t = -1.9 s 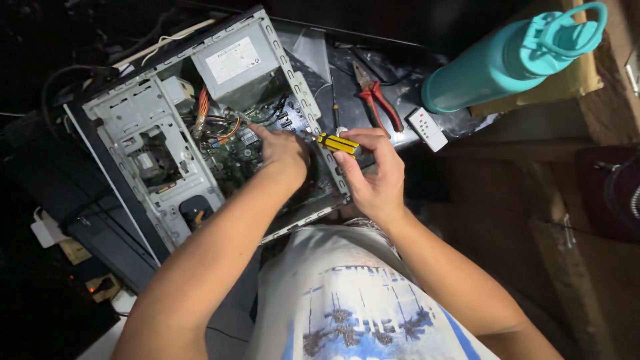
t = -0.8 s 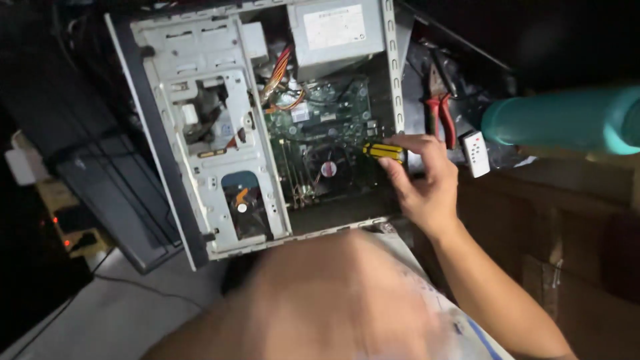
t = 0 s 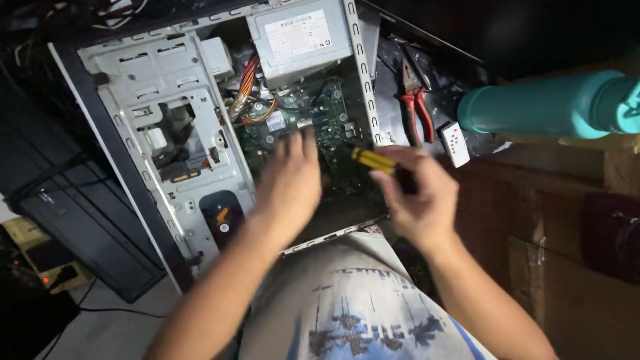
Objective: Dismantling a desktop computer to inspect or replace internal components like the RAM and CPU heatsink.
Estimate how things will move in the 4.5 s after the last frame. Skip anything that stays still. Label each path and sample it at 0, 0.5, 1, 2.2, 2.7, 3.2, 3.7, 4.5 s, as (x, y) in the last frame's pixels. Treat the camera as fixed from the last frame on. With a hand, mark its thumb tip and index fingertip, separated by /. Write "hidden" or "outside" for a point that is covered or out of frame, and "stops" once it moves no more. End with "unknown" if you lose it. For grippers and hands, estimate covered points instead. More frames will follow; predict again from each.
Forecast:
yellow and black screwdriver: (371, 159) (355, 163) hidden hidden hidden hidden hidden hidden
left hand: (306, 172)/(305, 129) (308, 180)/(308, 151) (326, 197)/(313, 148) (333, 194)/(320, 167) (335, 197)/(322, 157) (339, 198)/(327, 153) (341, 199)/(324, 160) (333, 192)/(325, 152)
right hand: (379, 168)/(391, 153) (358, 172)/(367, 155) (329, 158)/(351, 156) (333, 149)/(333, 136) (336, 147)/(339, 139) (341, 160)/(339, 152) (351, 167)/(342, 157) (379, 205)/(390, 194)

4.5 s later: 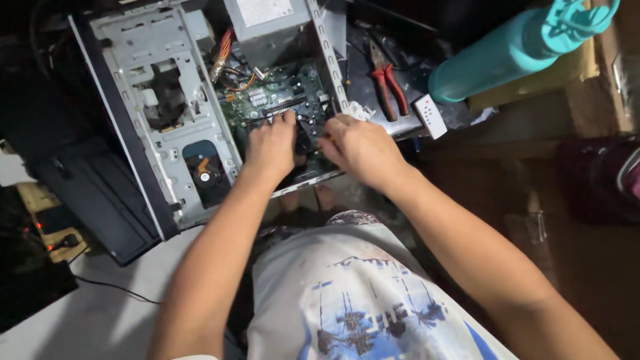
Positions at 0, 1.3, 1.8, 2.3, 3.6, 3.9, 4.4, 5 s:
yellow and black screwdriver: hidden hidden hidden hidden (243, 105) (246, 111) (245, 110) (228, 124)
round CPU heatsink with fan: (298, 143) hidden hidden hidden (282, 140) (283, 140) (284, 144) (284, 145)
left hand: (299, 158)/(287, 120) (299, 159)/(286, 118) (303, 151)/(287, 116) (304, 159)/(289, 117) (304, 141)/(252, 152) (306, 141)/(252, 150) (307, 145)/(250, 152) (307, 146)/(256, 151)
right hand: (321, 144)/(332, 137) (301, 152)/(322, 144) (305, 156)/(318, 135) (313, 145)/(333, 145) (248, 110)/(233, 92) (252, 116)/(237, 99) (250, 119)/(236, 102) (222, 135)/(227, 112)

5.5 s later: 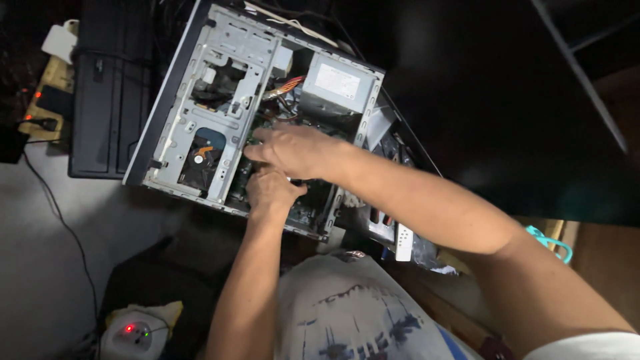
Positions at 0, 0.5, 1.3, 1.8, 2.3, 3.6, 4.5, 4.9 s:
left hand: (307, 192)/(272, 163) (307, 192)/(270, 153) (307, 187)/(265, 145) (306, 190)/(269, 142) (302, 192)/(270, 150) (284, 196)/(302, 152) (291, 194)/(305, 153) (293, 195)/(314, 147)
right hand: (272, 165)/(253, 152) (270, 156)/(248, 142) (278, 146)/(285, 144) (268, 153)/(279, 149) (305, 130)/(314, 122) (337, 170)/(345, 170) (317, 151)/(324, 152) (322, 150)/(337, 166)

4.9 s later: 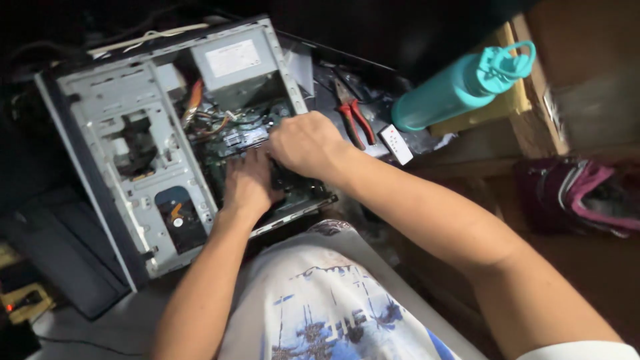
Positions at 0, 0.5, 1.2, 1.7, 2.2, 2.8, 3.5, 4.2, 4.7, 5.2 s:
yellow and black screwdriver: hidden hidden (293, 181) hidden hidden hidden hidden hidden (287, 185) (274, 192)
left hand: (280, 196)/(262, 148) (278, 195)/(261, 151) (270, 193)/(258, 151) (274, 190)/(262, 152) (274, 189)/(261, 152) (272, 192)/(258, 154) (273, 192)/(259, 153) (275, 192)/(261, 153) (273, 187)/(262, 151) (273, 184)/(264, 148)
right hand: (266, 148)/(289, 149) (267, 146)/(278, 135) (291, 187)/(300, 178) (288, 199)/(267, 195) (286, 199)/(268, 196) (283, 205)/(265, 198) (272, 194)/(284, 176) (270, 187)/(286, 181) (283, 194)/(290, 168) (276, 204)/(275, 183)

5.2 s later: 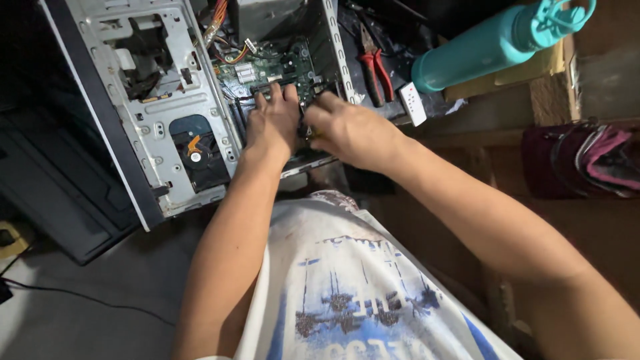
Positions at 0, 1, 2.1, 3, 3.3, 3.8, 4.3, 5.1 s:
yellow and black screwdriver: (314, 131) hidden hidden (364, 91) (348, 90) (331, 95) stops
round CPU heatsink with fan: (297, 128) (308, 125) (295, 127) (296, 106) (277, 108) (264, 119) (249, 100) (223, 56)
left hand: (290, 134)/(285, 92) (326, 143)/(324, 119) (301, 137)/(284, 96) (288, 111)/(274, 68) (261, 109)/(254, 81) (260, 115)/(233, 96) (257, 100)/(220, 70) (245, 88)/(205, 19)
right hand: (312, 147)/(311, 123) (336, 146)/(326, 124) (308, 148)/(323, 124) (384, 98)/(394, 98) (368, 100)/(376, 95) unknown

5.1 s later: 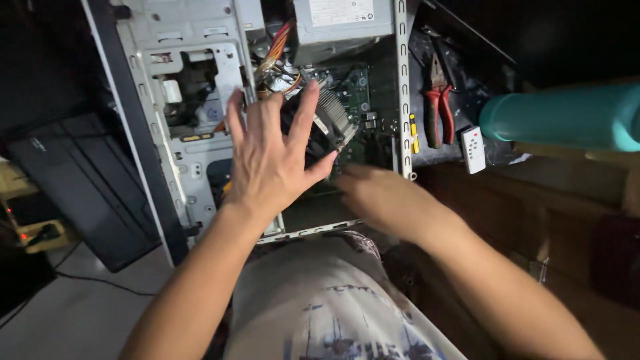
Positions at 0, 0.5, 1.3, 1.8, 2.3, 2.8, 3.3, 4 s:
round CPU heatsink with fan: (320, 122) (300, 124) (301, 133) (307, 126) (296, 135) (356, 198) (410, 243) (477, 291)
left hand: (333, 154)/(313, 83) (320, 151)/(288, 84) (317, 156)/(293, 93) (319, 153)/(285, 87) (248, 137)/(263, 86) (317, 192)/(358, 150) (371, 247)/(382, 183) (451, 313)/(440, 217)
right hand: (355, 202)/(345, 188) (288, 184)/(275, 164) (310, 198)/(291, 181) (327, 200)/(329, 192) (383, 245)/(396, 242) (410, 288)/(418, 283) (477, 274)/(477, 268) (514, 298)/(534, 293)

